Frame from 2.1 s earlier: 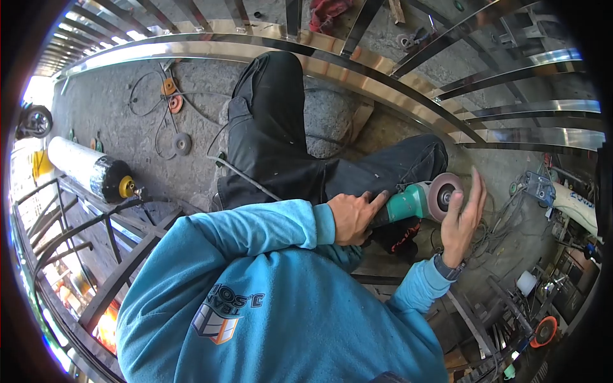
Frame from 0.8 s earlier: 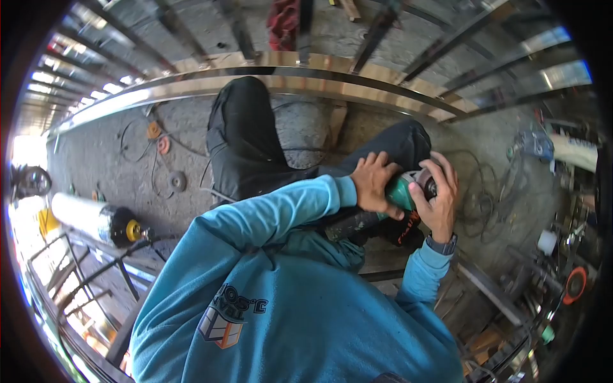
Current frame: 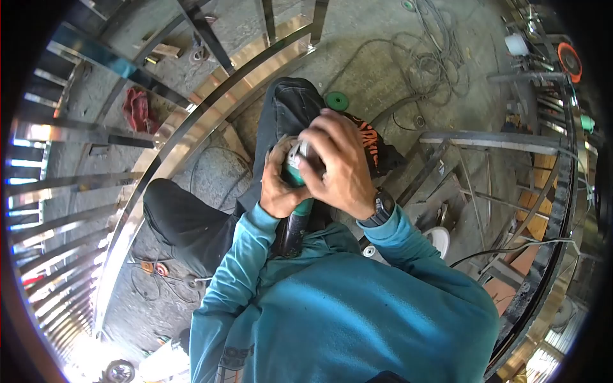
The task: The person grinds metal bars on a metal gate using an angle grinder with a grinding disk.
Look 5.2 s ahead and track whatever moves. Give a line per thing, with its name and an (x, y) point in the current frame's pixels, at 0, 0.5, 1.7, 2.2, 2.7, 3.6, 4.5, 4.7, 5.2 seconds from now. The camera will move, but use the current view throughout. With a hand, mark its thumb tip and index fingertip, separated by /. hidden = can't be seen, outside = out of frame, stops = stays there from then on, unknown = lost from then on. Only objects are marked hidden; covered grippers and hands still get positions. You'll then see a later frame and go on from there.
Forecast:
brown sanding disc: (314, 148) (313, 147) (304, 150) (305, 145) (304, 143) hidden (350, 115) stops
green-backed polishing disc: (336, 101) (336, 101) (336, 101) (336, 101) (336, 101) (336, 101) (310, 139) (303, 141) (299, 140)
small metal lock nut: hidden hidden hidden (316, 139) (302, 146) hidden hidden hidden (354, 132)
left hand: (317, 188)/(300, 143) (314, 187)/(301, 143) (311, 187)/(295, 142) (310, 183)/(291, 139) (310, 183)/(289, 139) (310, 181)/(291, 138) (307, 181)/(260, 125) (312, 186)/(282, 127) (316, 167)/(286, 122)
right hand: (299, 162)/(306, 141) (297, 160)/(300, 136) (290, 158)/(288, 143) (307, 164)/(313, 141) (303, 172)/(310, 138) (371, 88)/(369, 92) (329, 159)/(310, 146) (333, 158)/(308, 145) (351, 142)/(329, 120)

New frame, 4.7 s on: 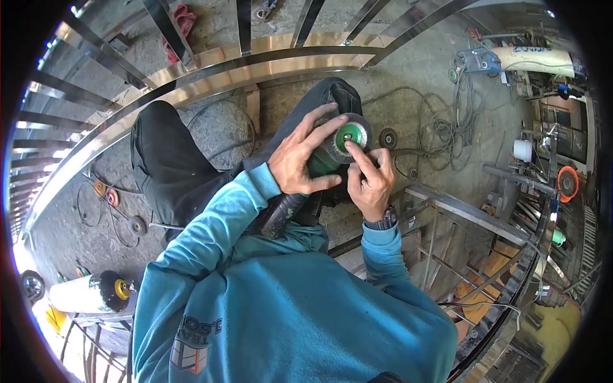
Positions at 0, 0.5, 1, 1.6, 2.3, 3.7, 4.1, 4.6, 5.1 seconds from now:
green angle grinder: (311, 175) (309, 178) (306, 180) (307, 179) (307, 179) (306, 183) (323, 172) (331, 180) (325, 180)
green-backed polishing disc: (348, 138) (346, 134) (340, 135) (343, 134) (343, 135) (344, 136) (359, 137) (366, 155) (356, 149)
small metal lock nut: hidden (393, 152) (372, 144) (346, 135) (344, 135) (346, 136) (360, 136) hidden hidden
left hand: (335, 179)/(344, 116) (346, 165)/(345, 114) (347, 161)/(344, 113) (343, 162)/(341, 112) (343, 163)/(340, 113) (345, 166)/(338, 107) (345, 173)/(326, 114) (344, 180)/(341, 117) (343, 178)/(338, 115)
right hand: (359, 165)/(349, 143) (385, 159)/(380, 133) (353, 131)/(350, 119) (349, 141)/(350, 124) (352, 136)/(354, 125) (353, 140)/(363, 138) (345, 144)/(357, 115) (359, 137)/(375, 122) (330, 139)/(351, 133)

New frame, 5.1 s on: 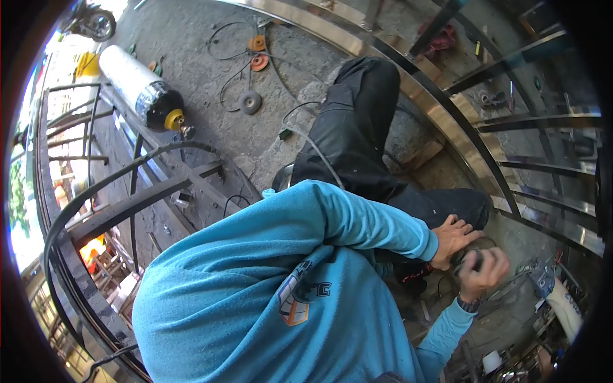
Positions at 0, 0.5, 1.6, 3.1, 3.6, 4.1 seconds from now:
green angle grinder: (439, 257) (437, 250) (467, 247) (446, 202) (444, 197) (428, 191)
green-backed polishing disc: (472, 262) (474, 246) (512, 227) (469, 167) (463, 165) (457, 156)
green polishing compound block: (284, 135) (284, 135) (284, 135) hidden hidden (435, 129)
left hand: (441, 265)/(480, 233) (438, 259)/(474, 229) (287, 108)/(276, 101) (396, 229)/(431, 220) (392, 222)/(425, 212) (423, 120)/(432, 112)
right hand: (478, 247)/(484, 254) (489, 235)/(480, 247) (488, 257)/(480, 216) (459, 188)/(451, 181) (452, 183)/(451, 179) (442, 176)/(451, 178)

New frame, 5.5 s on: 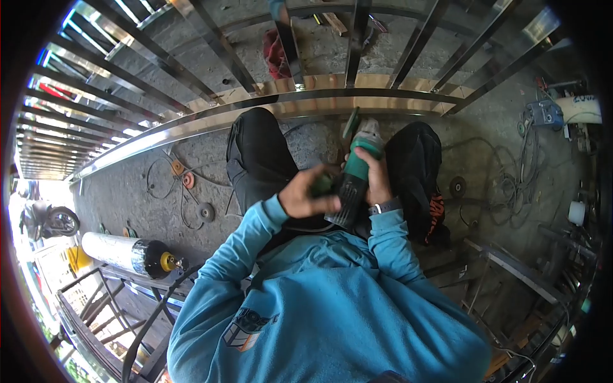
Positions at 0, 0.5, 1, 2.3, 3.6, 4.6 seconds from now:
green angle grinder: (356, 169) (384, 165) (392, 165) (405, 142) (430, 115) (420, 122)
green-backed polishing disc: (351, 124) (382, 123) (388, 127) (372, 119) (399, 94) (393, 97)
green polishing compound block: (322, 185) hidden hidden (377, 184) (408, 153) hidden
left hand: (334, 200)/(337, 168) (359, 221)/(370, 197) (370, 228)/(374, 194) (388, 158)/(406, 180) (419, 130)/(422, 125) unknown
right hand: (355, 152)/(361, 144) (392, 146)/(384, 149) (393, 147)/(405, 145) (392, 144)/(405, 105) (419, 113)/(428, 78) (407, 117)/(422, 85)

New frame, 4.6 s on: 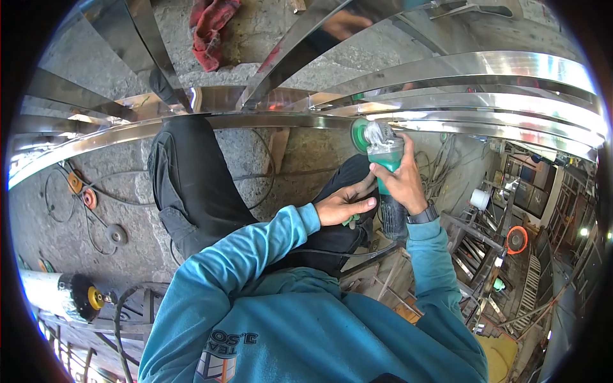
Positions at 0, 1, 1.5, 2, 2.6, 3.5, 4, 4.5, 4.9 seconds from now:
green angle grinder: (387, 174) (367, 164) (362, 179) (358, 171) (359, 167) (358, 166) (364, 173) (357, 166) (348, 164)
green-backed polishing disc: (362, 135) (327, 128) (316, 148) (316, 134) (318, 131) (316, 129) (321, 137) (316, 128) (303, 128)
green polishing compound block: hidden (339, 227) (326, 239) (324, 230) (321, 226) (322, 230) (324, 232) (322, 227) (318, 215)
right hand: (375, 165)/(399, 132) (352, 162)/(373, 114) (345, 178)/(359, 126) (341, 167)/(362, 117) (344, 163)/(365, 115) (340, 162)/(361, 114) (347, 168)/(366, 117) (340, 160)/(361, 111) (331, 161)/(352, 109)

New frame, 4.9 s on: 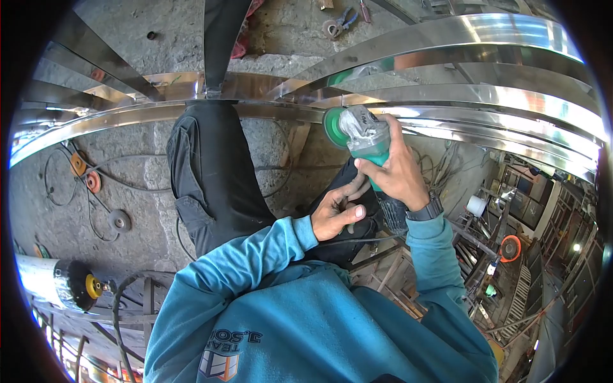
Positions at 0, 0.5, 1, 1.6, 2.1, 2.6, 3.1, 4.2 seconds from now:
green angle grinder: (377, 165) (363, 160) (352, 155) (343, 157) (334, 159) (345, 166) (337, 158) (349, 172)
green-backed polishing disc: (337, 126) (319, 123) (302, 120) (292, 121) (284, 124) (292, 128) (287, 121) (305, 135)
green polishing compound block: (345, 211) hidden hidden (321, 208) (330, 208) (339, 208) (335, 202) (334, 211)
left hand: (363, 210)/(362, 173) (347, 203)/(348, 167) (347, 207)/(339, 162) (341, 207)/(330, 162) (334, 207)/(326, 167) (314, 175)/(348, 168) (311, 162)/(346, 159) (323, 164)/(355, 191)
right hand: (362, 160)/(385, 114) (347, 158)/(370, 107) (335, 156)/(350, 99) (325, 156)/(345, 97) (319, 162)/(339, 103) (325, 165)/(348, 106) (321, 158)/(341, 101) (334, 170)/(356, 117)

